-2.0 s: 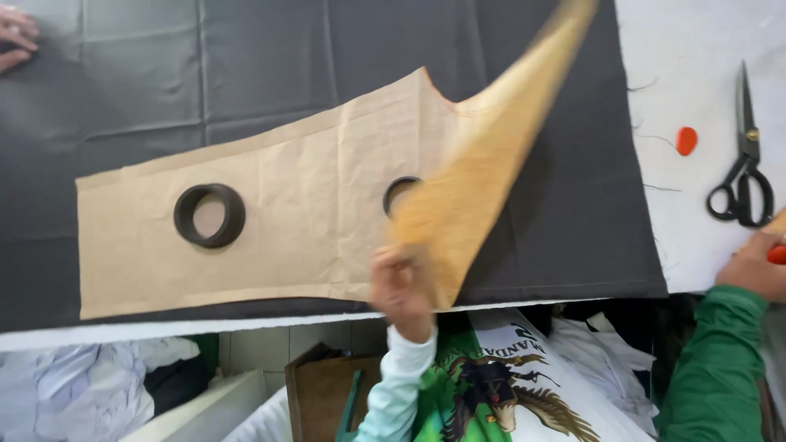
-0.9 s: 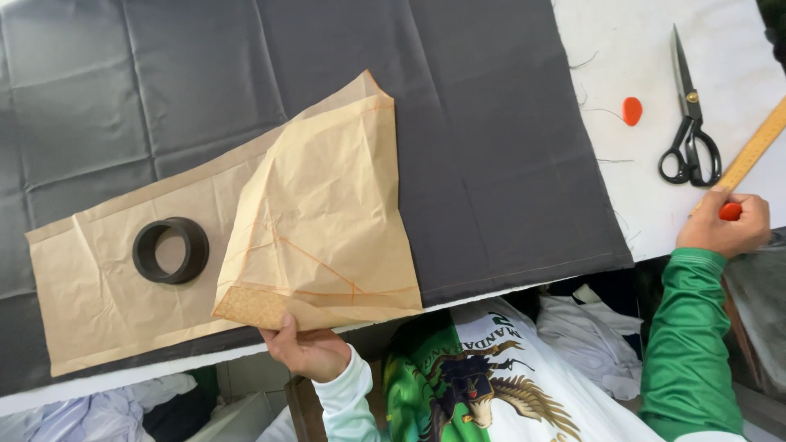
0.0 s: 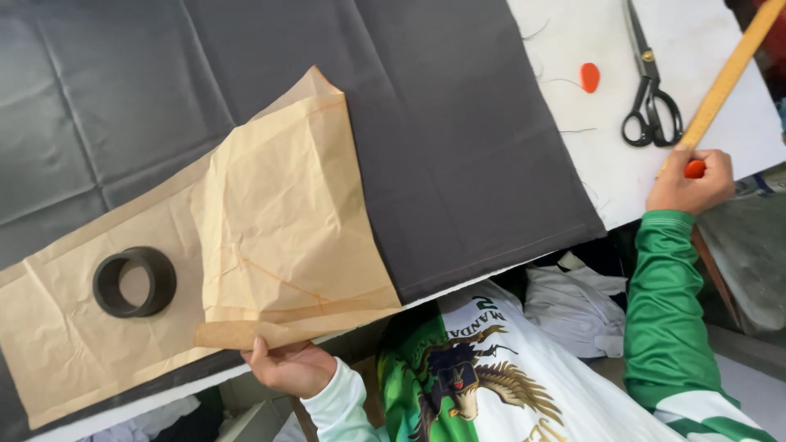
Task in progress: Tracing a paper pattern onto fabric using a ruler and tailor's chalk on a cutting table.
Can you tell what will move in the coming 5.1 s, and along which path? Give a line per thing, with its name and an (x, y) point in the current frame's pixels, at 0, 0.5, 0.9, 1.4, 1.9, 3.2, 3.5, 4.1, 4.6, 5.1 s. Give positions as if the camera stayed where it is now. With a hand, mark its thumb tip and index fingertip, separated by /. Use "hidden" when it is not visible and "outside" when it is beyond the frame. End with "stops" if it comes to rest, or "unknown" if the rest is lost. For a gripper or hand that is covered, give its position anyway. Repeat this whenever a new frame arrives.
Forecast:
brown paper trouser pattern: (227, 246) (229, 250) (233, 255) (293, 230) (316, 218) (312, 223) (311, 223) (311, 223) (306, 217) (298, 221)
wooden ruler: (729, 76) (728, 73) (720, 116) (699, 70) (696, 20) (474, 68) (479, 93) (489, 96) stops
orange tailor's chalk: (695, 168) (694, 169) (703, 171) (697, 151) (715, 130) (587, 115) (588, 124) (543, 240) (516, 255) (492, 268)
left hand: (257, 341)/(232, 323) (255, 340)/(238, 319) (266, 341)/(233, 315) (569, 291)/(540, 254) (527, 181)/(520, 169) (543, 268)/(546, 264) (564, 293)/(566, 290) (509, 324)/(506, 322) (445, 371)/(440, 372) (349, 339)/(330, 303)
right hand: (688, 149)/(685, 170) (687, 148)/(685, 168) (701, 149)/(694, 166) (688, 120)/(684, 144) (698, 105)/(695, 127) (552, 105)/(573, 115) (554, 119)/(571, 118) (513, 252)/(506, 247) (471, 314)/(458, 280) (478, 294)/(464, 279)

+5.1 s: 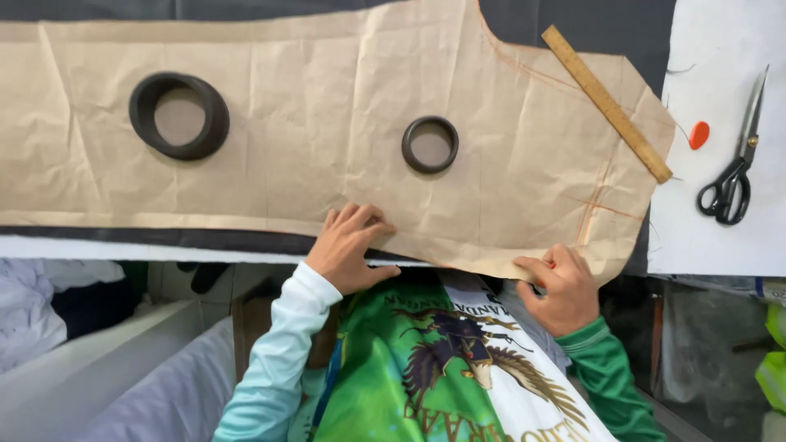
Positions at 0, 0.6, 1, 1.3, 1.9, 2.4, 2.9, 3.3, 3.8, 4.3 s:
orange tailor's chalk: (549, 264) (589, 212) (615, 205) (626, 197) (569, 274) (503, 238) (469, 241) (464, 239) (493, 238) (495, 213)
left hand: (397, 274)/(391, 232) (388, 243)/(390, 229) (380, 227)/(388, 224) (380, 224)/(387, 217) (406, 267)/(398, 248) (166, 236)/(157, 227) (27, 216)/(8, 228) outside (207, 180)/(205, 180) (194, 213)/(195, 212)
right hand: (521, 282)/(517, 263) (555, 206)/(553, 201) (566, 199)/(577, 191) (576, 184)/(589, 179) (532, 284)/(532, 260) (472, 250)/(477, 233) (438, 252)/(449, 240) (434, 247)/(448, 240) (460, 236)/(468, 229) (478, 215)/(474, 198)

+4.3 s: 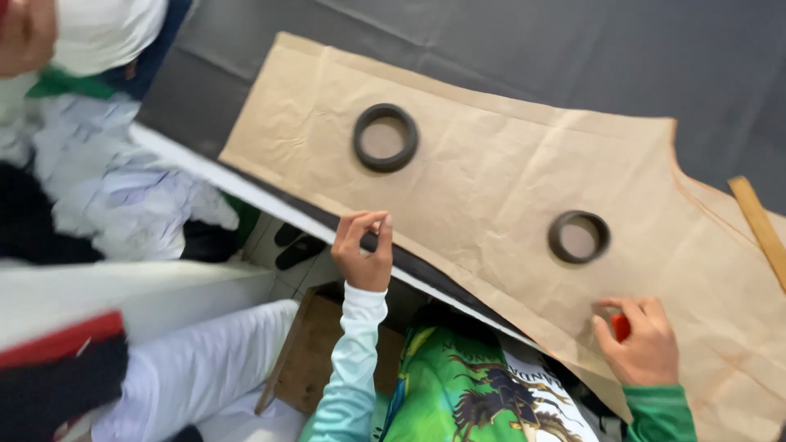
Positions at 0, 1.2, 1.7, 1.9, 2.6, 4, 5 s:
orange tailor's chalk: (620, 327) outside outside hidden hidden outside outside
left hand: (385, 216)/(387, 215) (714, 238)/(726, 210) (722, 239)/(727, 213) (722, 238)/(728, 215) (716, 240)/(721, 214) (645, 234)/(649, 243) (719, 282)/(724, 266)
right hand: (600, 320)/(602, 303) outside outside outside outside (779, 373)/(780, 366) outside

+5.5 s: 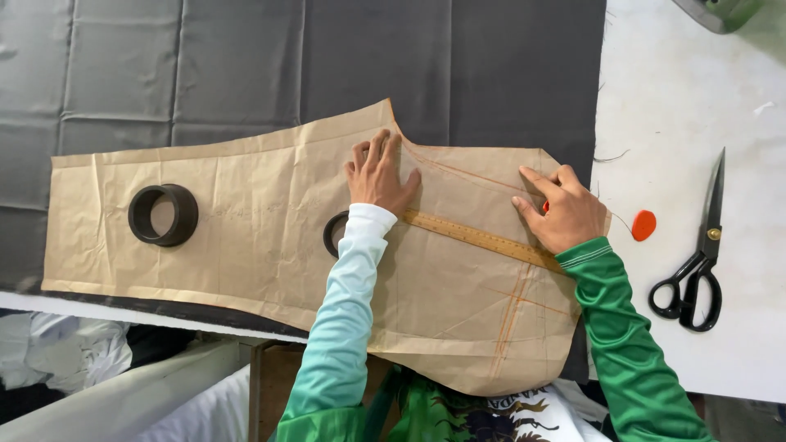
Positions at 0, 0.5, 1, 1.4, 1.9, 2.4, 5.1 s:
wooden ruler: (485, 239) (488, 242) (503, 241) stops
orange tailor's chalk: (545, 206) (550, 266) (574, 243) (474, 116) (376, 94) (376, 94) hidden
left hand: (416, 177)/(398, 139) (446, 293)/(443, 278) (388, 157)/(387, 122) (391, 156)/(388, 113) (393, 157)/(389, 116) (394, 156)/(392, 110) (377, 419)/(383, 379)
right hand: (519, 200)/(523, 173) (518, 271)/(527, 244) (567, 253)/(551, 216) (477, 118)/(476, 100) (382, 84)/(374, 91) (381, 85)/(377, 92) (743, 302)/(724, 319)

